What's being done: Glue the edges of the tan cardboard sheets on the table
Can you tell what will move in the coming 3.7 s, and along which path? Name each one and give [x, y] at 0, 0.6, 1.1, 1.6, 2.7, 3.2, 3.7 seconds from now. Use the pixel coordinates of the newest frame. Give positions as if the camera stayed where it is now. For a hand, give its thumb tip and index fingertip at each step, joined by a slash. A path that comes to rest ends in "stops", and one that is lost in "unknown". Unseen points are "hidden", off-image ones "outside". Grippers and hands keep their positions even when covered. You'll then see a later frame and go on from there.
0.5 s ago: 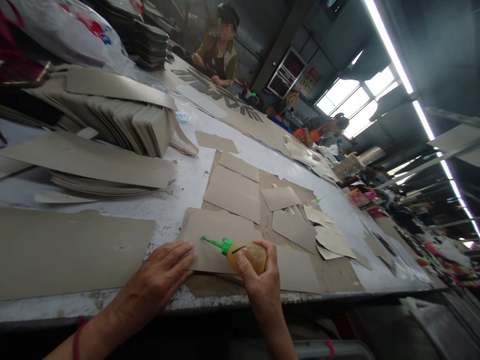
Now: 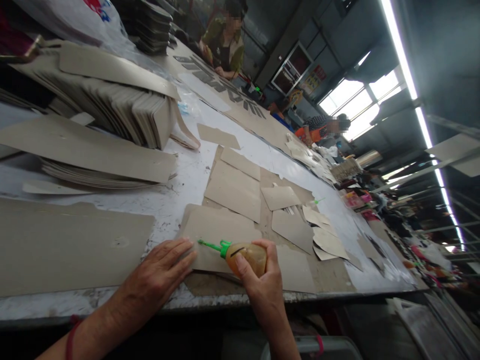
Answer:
glue bottle with green nozzle: [245, 258] [242, 256] [301, 291] [298, 279] [296, 281] [290, 278] [237, 246]
tan cardboard sheet: [221, 236] [221, 236] [221, 236] [221, 236] [220, 246] [219, 246] [214, 247]
left hand: [186, 266]/[197, 256] [185, 266]/[197, 257] [175, 263]/[196, 257] [174, 264]/[193, 256] [167, 275]/[191, 270] [169, 280]/[195, 274] [170, 280]/[197, 273]
right hand: [240, 256]/[251, 247] [240, 254]/[251, 246] [300, 283]/[305, 282] [294, 273]/[302, 270] [293, 275]/[302, 271] [291, 272]/[297, 269] [229, 242]/[243, 233]

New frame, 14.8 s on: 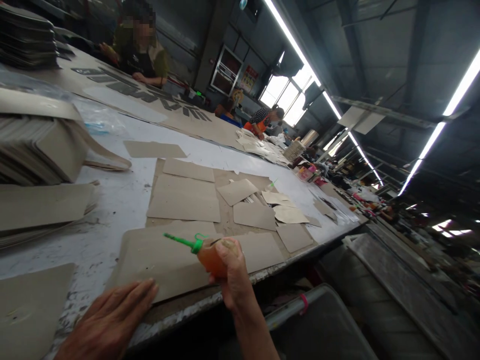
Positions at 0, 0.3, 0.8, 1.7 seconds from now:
glue bottle with green nozzle: [215, 257] [251, 271] [268, 287] [263, 294]
tan cardboard sheet: [167, 263] [176, 257] [177, 255] [186, 233]
left hand: [127, 312]/[157, 291] [133, 307]/[157, 293] [150, 296]/[163, 291] [157, 248]/[164, 252]
right hand: [220, 244]/[224, 243] [260, 256]/[255, 259] [279, 272]/[271, 275] [272, 279]/[264, 278]

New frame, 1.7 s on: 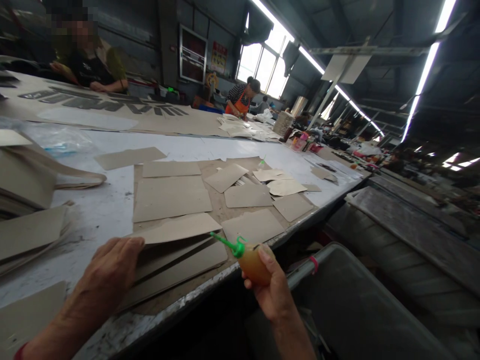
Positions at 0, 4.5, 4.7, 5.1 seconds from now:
glue bottle with green nozzle: [253, 265] hidden [188, 260] [172, 264]
tan cardboard sheet: [171, 229] outside stops
left hand: [137, 249]/[146, 251] [40, 350]/[69, 327] [118, 333]/[144, 303] [109, 333]/[137, 303]

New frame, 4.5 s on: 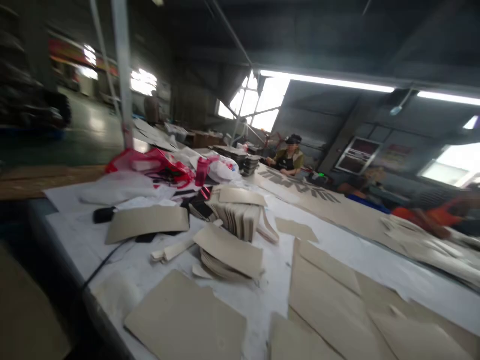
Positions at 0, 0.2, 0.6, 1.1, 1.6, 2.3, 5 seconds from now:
left hand: [221, 358]/outside outside outside outside outside outside unknown

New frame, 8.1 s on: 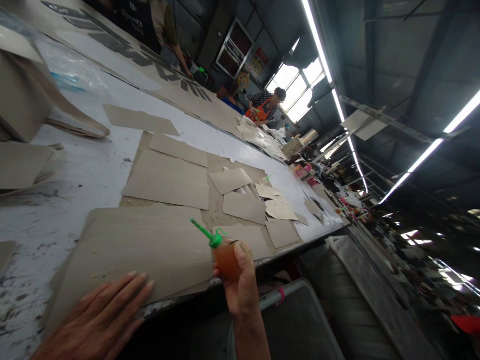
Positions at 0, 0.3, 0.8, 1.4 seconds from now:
glue bottle with green nozzle: [227, 259] [229, 266] [228, 270] [233, 271]
tan cardboard sheet: [141, 258] [138, 261] [138, 265] [149, 265]
right hand: [235, 246]/[234, 246] [240, 255]/[240, 254] [240, 259]/[238, 258] [248, 258]/[240, 259]

